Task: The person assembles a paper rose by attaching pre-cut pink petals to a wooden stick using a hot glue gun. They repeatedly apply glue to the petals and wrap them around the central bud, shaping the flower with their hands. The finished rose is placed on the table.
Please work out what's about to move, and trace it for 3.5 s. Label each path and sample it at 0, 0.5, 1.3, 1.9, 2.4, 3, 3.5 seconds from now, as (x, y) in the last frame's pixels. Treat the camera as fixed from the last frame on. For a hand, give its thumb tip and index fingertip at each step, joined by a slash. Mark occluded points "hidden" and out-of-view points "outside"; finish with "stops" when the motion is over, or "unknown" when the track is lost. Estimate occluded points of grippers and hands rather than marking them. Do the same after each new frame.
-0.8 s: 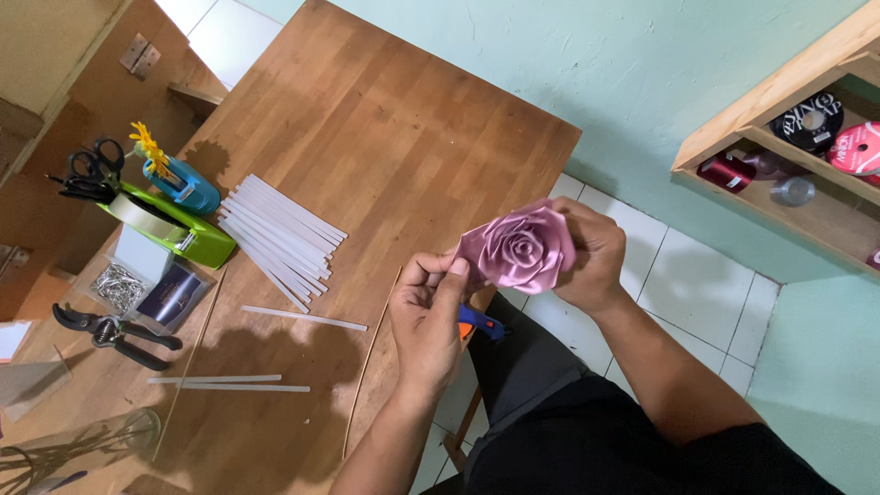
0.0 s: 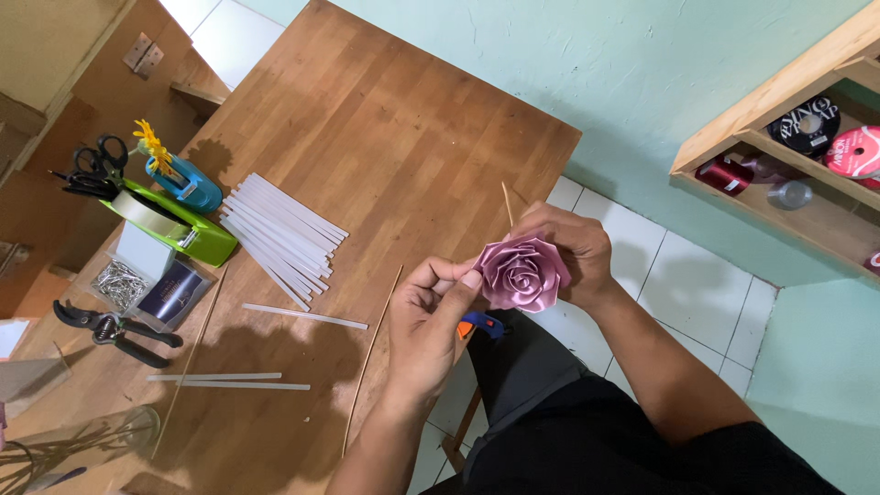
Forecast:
pink rose on a wooden stick: (523, 274) (525, 273) (471, 245) (434, 226) stops
left hand: (477, 275)/(477, 278) (457, 271)/(471, 244) (395, 266)/(415, 212) (160, 279)/(136, 250) (176, 265)/(128, 240) (173, 264)/(118, 233) (171, 263)/(110, 234)
right hand: (506, 253)/(512, 252) (517, 270)/(520, 252) (473, 238)/(465, 227) (503, 161)/(494, 154) stops

